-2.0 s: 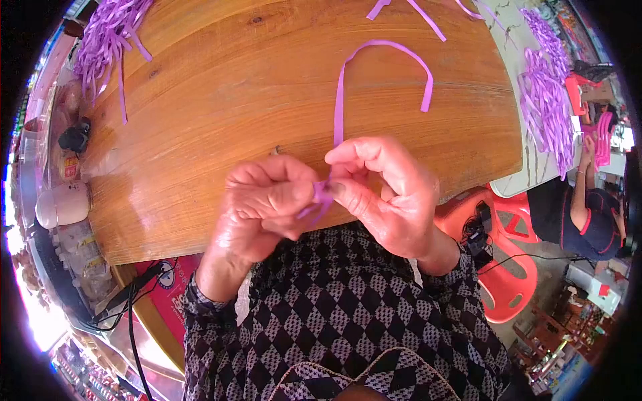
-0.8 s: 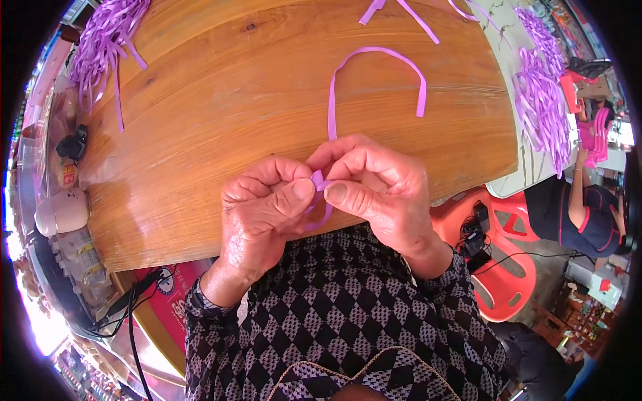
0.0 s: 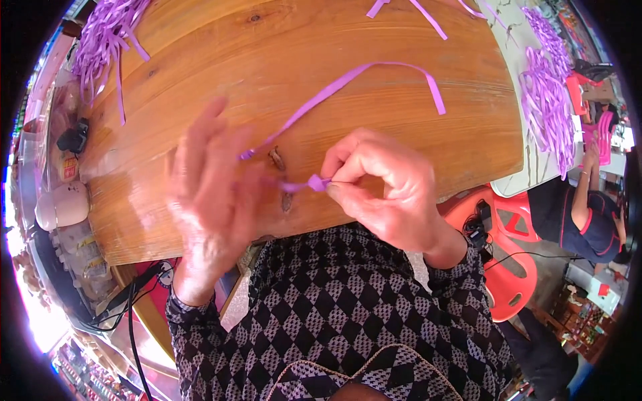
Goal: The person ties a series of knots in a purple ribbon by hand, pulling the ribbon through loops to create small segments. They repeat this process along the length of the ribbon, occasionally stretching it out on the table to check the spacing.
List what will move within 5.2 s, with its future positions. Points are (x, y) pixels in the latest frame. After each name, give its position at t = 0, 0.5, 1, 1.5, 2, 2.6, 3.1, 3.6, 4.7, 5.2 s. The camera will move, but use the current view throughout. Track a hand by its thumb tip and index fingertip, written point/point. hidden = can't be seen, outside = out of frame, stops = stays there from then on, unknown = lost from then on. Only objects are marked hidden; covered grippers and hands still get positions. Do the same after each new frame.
purple ribbon with small clasp: (276, 135) (276, 138) (286, 126) (278, 138) (273, 146) (247, 165) (249, 164) stops
left hand: (243, 161)/(246, 128) (316, 184)/(319, 169) (321, 184)/(324, 170) (325, 185)/(330, 179) (293, 183)/(277, 163) (342, 228)/(337, 198) (322, 197)/(324, 195) (326, 199)/(327, 194) (332, 203)/(333, 200) (317, 216)/(314, 213)
right hand: (340, 188)/(342, 191) (347, 172)/(350, 174) (342, 179)/(344, 171) (333, 204)/(332, 163) (338, 199)/(345, 188) (353, 215)/(348, 205) (340, 215)/(341, 186) (346, 200)/(353, 188) (335, 221)/(343, 190) (347, 218)/(358, 208)

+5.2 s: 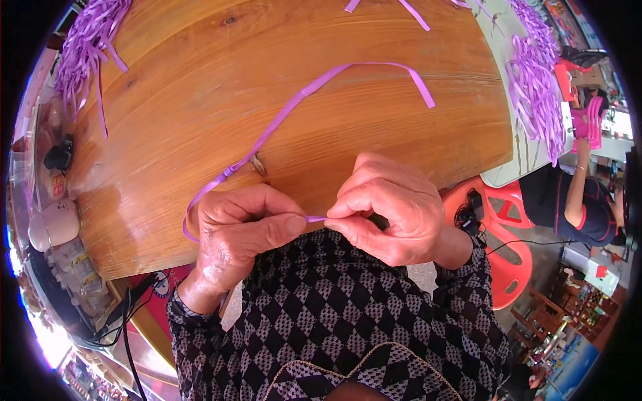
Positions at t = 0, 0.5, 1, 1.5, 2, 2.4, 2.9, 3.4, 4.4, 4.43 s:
purple ribbon with small clasp: (233, 169) (234, 171) (232, 168) (236, 169) (241, 156) (213, 183) (288, 127) (212, 197) (218, 177) (218, 176)
left hand: (302, 219)/(299, 216) (314, 217)/(314, 213) (309, 221)/(305, 216) (231, 219)/(230, 222) (249, 144)/(233, 76) (331, 117)/(353, 60) (278, 137)/(297, 140) (328, 204)/(325, 191) (291, 188)/(283, 173) (289, 188)/(281, 175)
right hand: (334, 220)/(343, 211) (327, 229)/(331, 209) (335, 215)/(332, 207) (354, 187)/(362, 189) (400, 101)/(408, 97) (393, 132)/(398, 128) (383, 140)/(387, 132) (325, 169)/(333, 158) (303, 172)/(297, 176) (300, 174)/(294, 177)

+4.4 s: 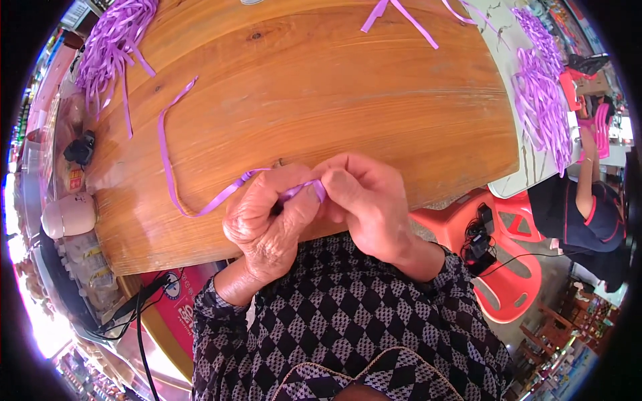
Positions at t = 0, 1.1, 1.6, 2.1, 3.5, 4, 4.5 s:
purple ribbon with small clasp: (246, 176) (231, 204) (226, 203) (256, 186) (236, 176) (243, 187) (244, 190)
left hand: (311, 190)/(304, 178) (317, 179)/(321, 184) (319, 197)/(327, 166) (260, 194)/(261, 161) (339, 187)/(339, 190) (333, 181)/(336, 194) (341, 193)/(343, 197)
right hand: (322, 177)/(316, 181) (334, 190)/(342, 177) (358, 190)/(361, 192) (364, 209)/(372, 208) (358, 197)/(364, 188) (352, 207)/(357, 171) (351, 201)/(363, 184)

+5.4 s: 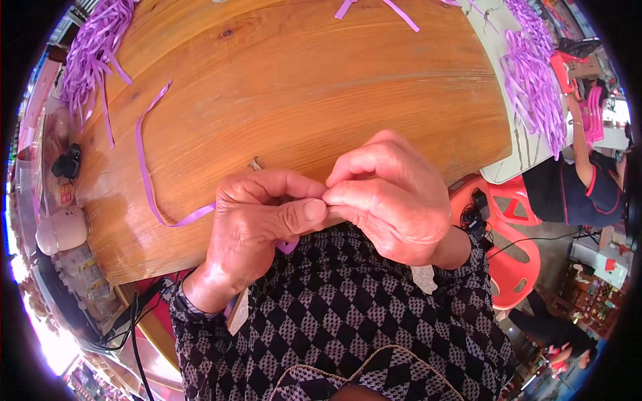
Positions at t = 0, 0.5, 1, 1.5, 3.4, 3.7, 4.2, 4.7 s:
purple ribbon with small clasp: (211, 209) (217, 205) (216, 206) (219, 205) (228, 201) (227, 206) (234, 203) (304, 128)
left hand: (322, 200)/(323, 195) (317, 191)/(318, 194) (319, 190)/(319, 191) (322, 191)/(322, 191) (311, 223)/(308, 220) (312, 244)/(307, 218) (233, 209)/(223, 196) (269, 228)/(266, 214)
right hand: (336, 207)/(337, 191) (334, 198)/(342, 185) (345, 185)/(347, 180) (336, 193)/(338, 174) (338, 237)/(349, 218) (394, 197)/(404, 190) (321, 165)/(310, 140) (285, 228)/(281, 216)

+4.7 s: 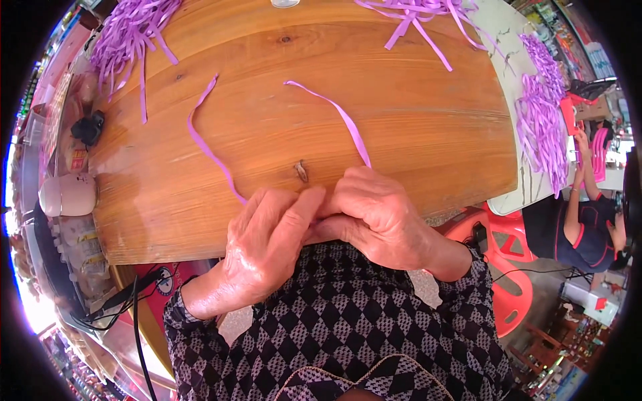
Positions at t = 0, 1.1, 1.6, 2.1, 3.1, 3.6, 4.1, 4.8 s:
purple ribbon with small clasp: (356, 140) (329, 132) (327, 130) (345, 128) (348, 129) (345, 129) (337, 131) (315, 131)
left hand: (307, 227)/(311, 212) (141, 182)/(139, 183) (221, 192)/(211, 194) (280, 193)/(258, 200) (327, 188)/(329, 176) (344, 192)/(341, 188) (342, 210)/(336, 199) (337, 207)/(333, 195)
right hand: (323, 228)/(323, 216) (527, 140)/(525, 136) (432, 161)/(427, 148) (357, 185)/(352, 175) (356, 196)/(355, 176) (353, 204)/(353, 187) (362, 197)/(359, 183) (365, 201)/(352, 184)

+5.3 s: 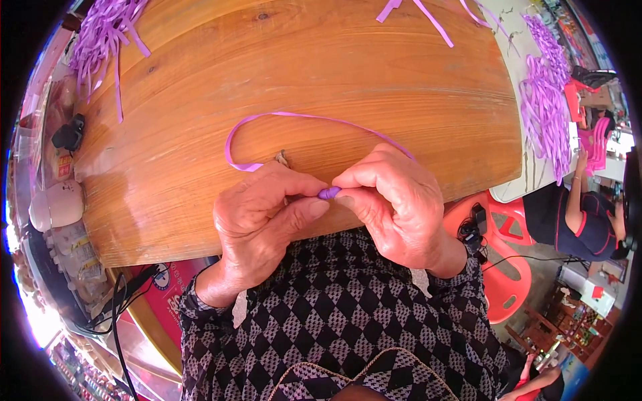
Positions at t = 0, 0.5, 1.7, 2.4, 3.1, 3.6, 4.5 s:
purple ribbon with small clasp: (301, 115) (308, 113) (319, 110) (322, 111) (313, 114) stops
left hand: (324, 206)/(319, 190) (322, 213)/(314, 195) (329, 209)/(327, 191) (329, 208)/(319, 198) (321, 193)/(312, 180) (326, 206)/(321, 192) (322, 211)/(317, 193)
right hand: (341, 192)/(348, 180) (343, 207)/(347, 192) (349, 207)/(350, 196) (341, 209)/(347, 206) (331, 192)/(340, 184) (349, 199)/(351, 192) (333, 204)/(339, 194)

